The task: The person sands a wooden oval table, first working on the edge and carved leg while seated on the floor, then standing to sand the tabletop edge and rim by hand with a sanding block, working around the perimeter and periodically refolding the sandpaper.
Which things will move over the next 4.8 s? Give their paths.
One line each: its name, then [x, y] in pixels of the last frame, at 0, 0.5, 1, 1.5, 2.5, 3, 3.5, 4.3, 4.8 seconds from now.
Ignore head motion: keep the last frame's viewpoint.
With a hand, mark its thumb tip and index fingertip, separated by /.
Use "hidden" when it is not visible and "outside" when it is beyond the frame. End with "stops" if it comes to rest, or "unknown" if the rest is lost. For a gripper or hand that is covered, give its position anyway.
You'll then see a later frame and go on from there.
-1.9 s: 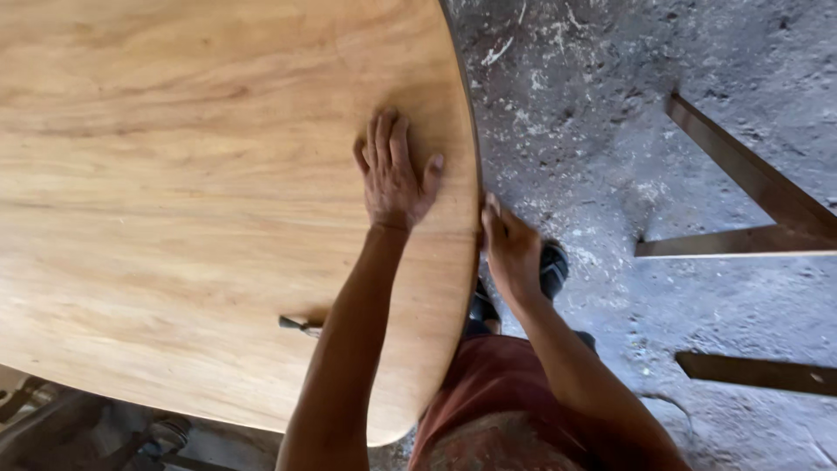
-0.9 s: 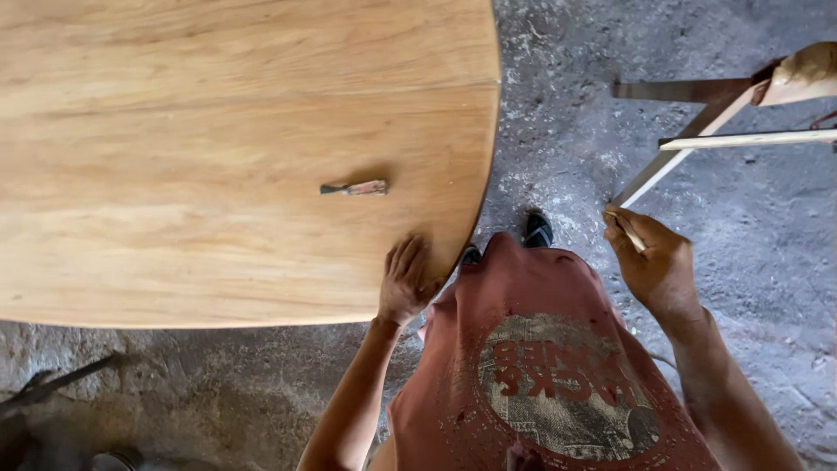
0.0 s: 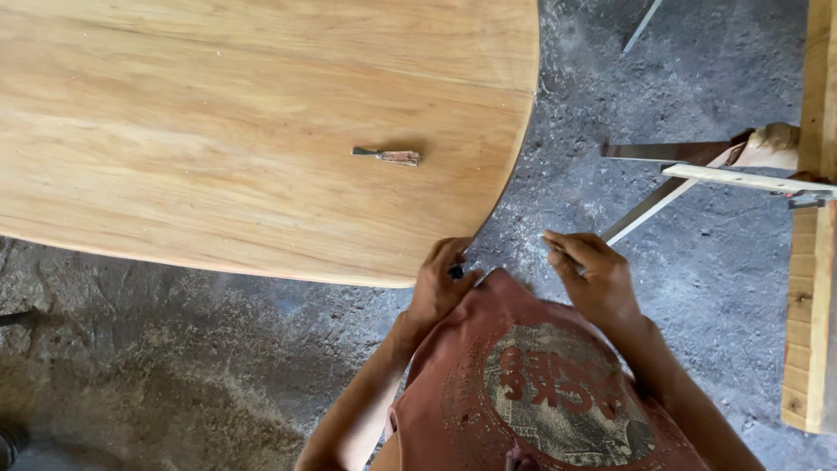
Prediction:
folded reddish-brown sandpaper: [562, 253] [616, 311] [623, 326] [633, 298] [580, 252] [549, 120] [510, 153] [454, 253] [459, 246]
left hand: [481, 270]/[471, 238] [631, 352]/[624, 275] [634, 351]/[614, 302] [641, 330]/[613, 306] [559, 258]/[543, 235] [397, 202]/[375, 202] [394, 204]/[371, 206] stops
right hand: [548, 253]/[547, 236] [616, 306]/[619, 285] [631, 349]/[623, 313] [640, 310]/[631, 286] [593, 246]/[575, 238] [545, 125]/[538, 108] [506, 175]/[496, 176] [473, 255]/[458, 252] [474, 248]/[460, 241]

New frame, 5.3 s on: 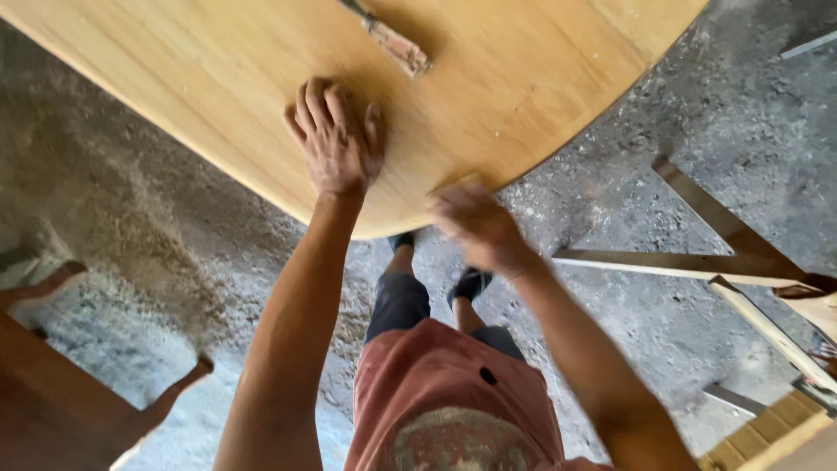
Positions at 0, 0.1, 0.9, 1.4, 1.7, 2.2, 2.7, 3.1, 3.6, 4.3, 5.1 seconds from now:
folded reddish-brown sandpaper: [458, 187] [554, 127] [425, 192] [417, 202] [541, 145] [459, 199] [543, 206] [546, 226] [454, 287] [436, 306] [337, 258]
left hand: [375, 103]/[341, 86] [374, 105]/[339, 88] [376, 103]/[339, 85] [376, 105]/[336, 84] [378, 107]/[339, 84] [375, 106]/[340, 86] [375, 107]/[339, 88] [376, 108]/[339, 89] [379, 223]/[380, 217] [415, 339]/[430, 310] [340, 260]/[348, 251]
right hand: [464, 198]/[448, 180] [542, 147]/[521, 133] [452, 207]/[447, 185] [423, 224]/[412, 210] [514, 186]/[502, 172] [450, 231]/[441, 223] [540, 217]/[542, 206] [569, 228]/[562, 232] [462, 308]/[468, 302] [443, 322]/[434, 305] [363, 268]/[358, 257]

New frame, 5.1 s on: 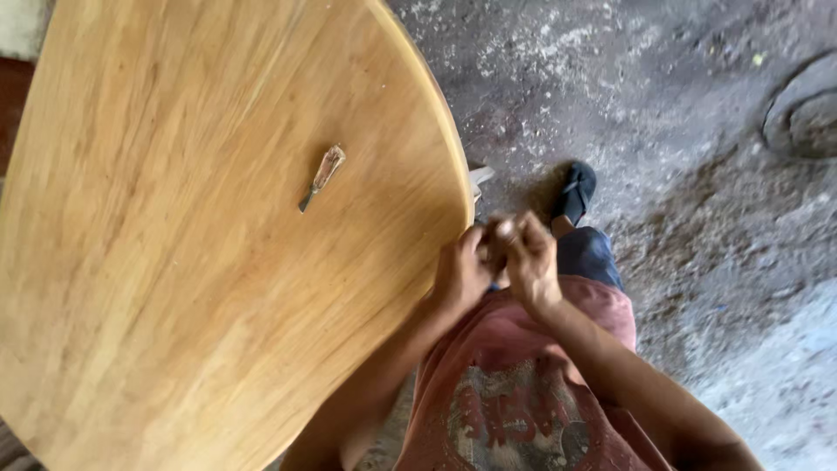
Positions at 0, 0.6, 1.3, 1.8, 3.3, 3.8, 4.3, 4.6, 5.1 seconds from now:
folded reddish-brown sandpaper: [494, 243] [459, 175] [465, 189] [445, 110] [422, 50] [417, 47] [413, 48] [411, 48] outside
left hand: [498, 241]/[490, 232] [397, 79]/[357, 56] [399, 81]/[358, 56] [400, 84]/[360, 59] [408, 88]/[366, 60] [410, 88]/[368, 60] [390, 79]/[359, 56] [356, 47]/[315, 31] [364, 58]/[322, 44]
right hand: [505, 219]/[498, 223] [459, 167]/[464, 183] [462, 163]/[465, 171] [450, 126]/[454, 143] [428, 65]/[439, 76] [423, 55]/[441, 75] [412, 41]/[428, 58] [409, 51]/[428, 70] [380, 6]/[392, 18]

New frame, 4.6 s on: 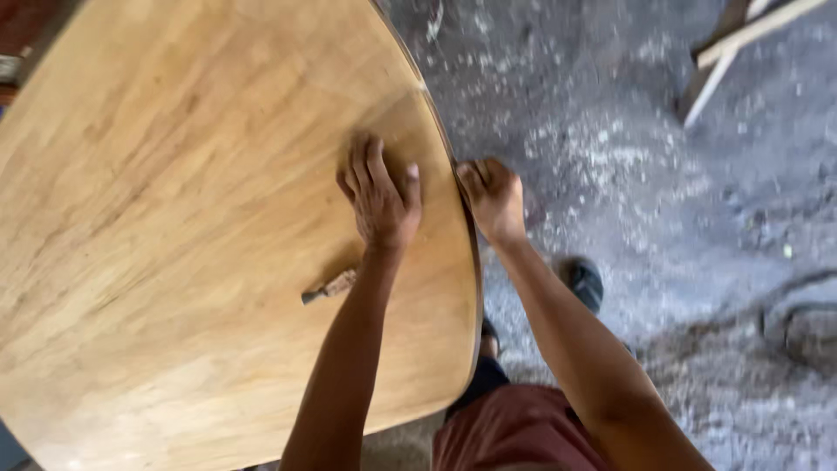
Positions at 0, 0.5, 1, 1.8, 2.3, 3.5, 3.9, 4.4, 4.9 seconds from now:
folded reddish-brown sandpaper: [468, 177] [451, 117] hidden hidden [452, 90] [459, 115] [472, 150] [462, 128] [452, 108]
right hand: [466, 181]/[478, 202] [452, 133]/[461, 147] [455, 139]/[467, 159] [451, 112]/[456, 123] [451, 96]/[460, 109] [455, 104]/[463, 116] [461, 116]/[465, 128] [462, 130]/[465, 142] [454, 124]/[470, 147]

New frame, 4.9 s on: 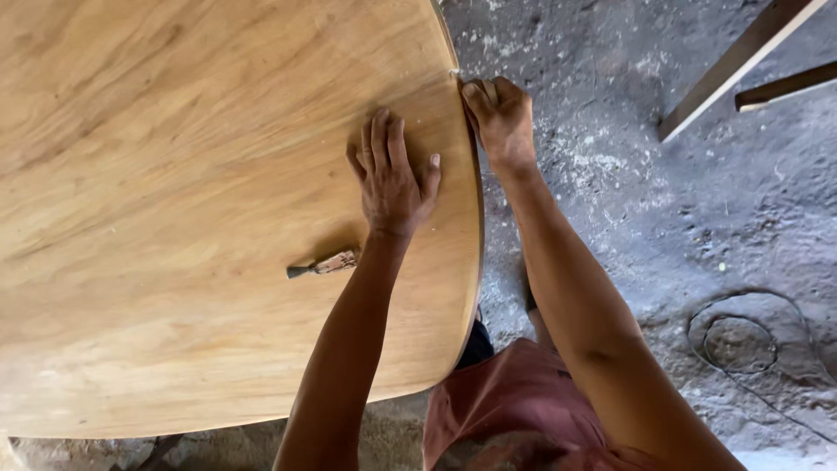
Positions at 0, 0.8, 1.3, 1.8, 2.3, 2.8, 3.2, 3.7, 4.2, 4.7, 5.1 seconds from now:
folded reddish-brown sandpaper: [473, 93] [488, 138] [487, 118] [485, 135] [494, 187] [494, 184] [495, 199] [496, 165] [476, 57] [469, 27] [491, 218]
right hand: [474, 111]/[484, 137] [474, 122]/[474, 140] [474, 124]/[479, 144] [476, 119]/[482, 137] [484, 151]/[484, 162] [488, 154]/[495, 177] [487, 164]/[484, 170] [481, 141]/[486, 162] [455, 42]/[471, 69] [455, 29]/[468, 54] [489, 212]/[491, 223]

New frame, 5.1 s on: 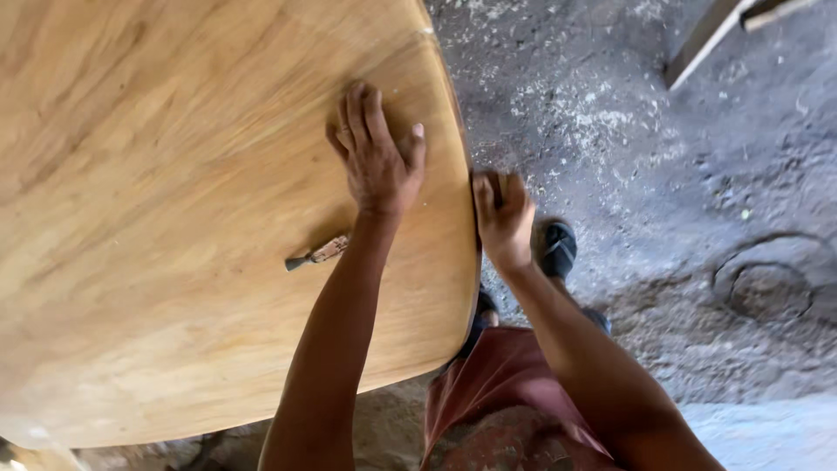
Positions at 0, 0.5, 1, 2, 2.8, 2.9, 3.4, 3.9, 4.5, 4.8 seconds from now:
folded reddish-brown sandpaper: [488, 184] [501, 328] [479, 252] [480, 161] [476, 129] [484, 158] [496, 203] [494, 189] [477, 96] [492, 175]
left hand: [417, 124]/[371, 87] [402, 109]/[372, 79] [421, 148]/[384, 113] [431, 150]/[392, 114] [433, 153]/[393, 115] [434, 153]/[394, 115] [442, 159]/[399, 118] [440, 170]/[402, 130] stops
right hand: [485, 178]/[488, 190] [494, 326]/[490, 329] [475, 252]/[477, 260] [481, 171]/[487, 177] [482, 145]/[487, 159] [486, 151]/[487, 165] [489, 164]/[487, 166] [487, 158]/[485, 160] [468, 84]/[473, 106] [476, 124]/[476, 134]

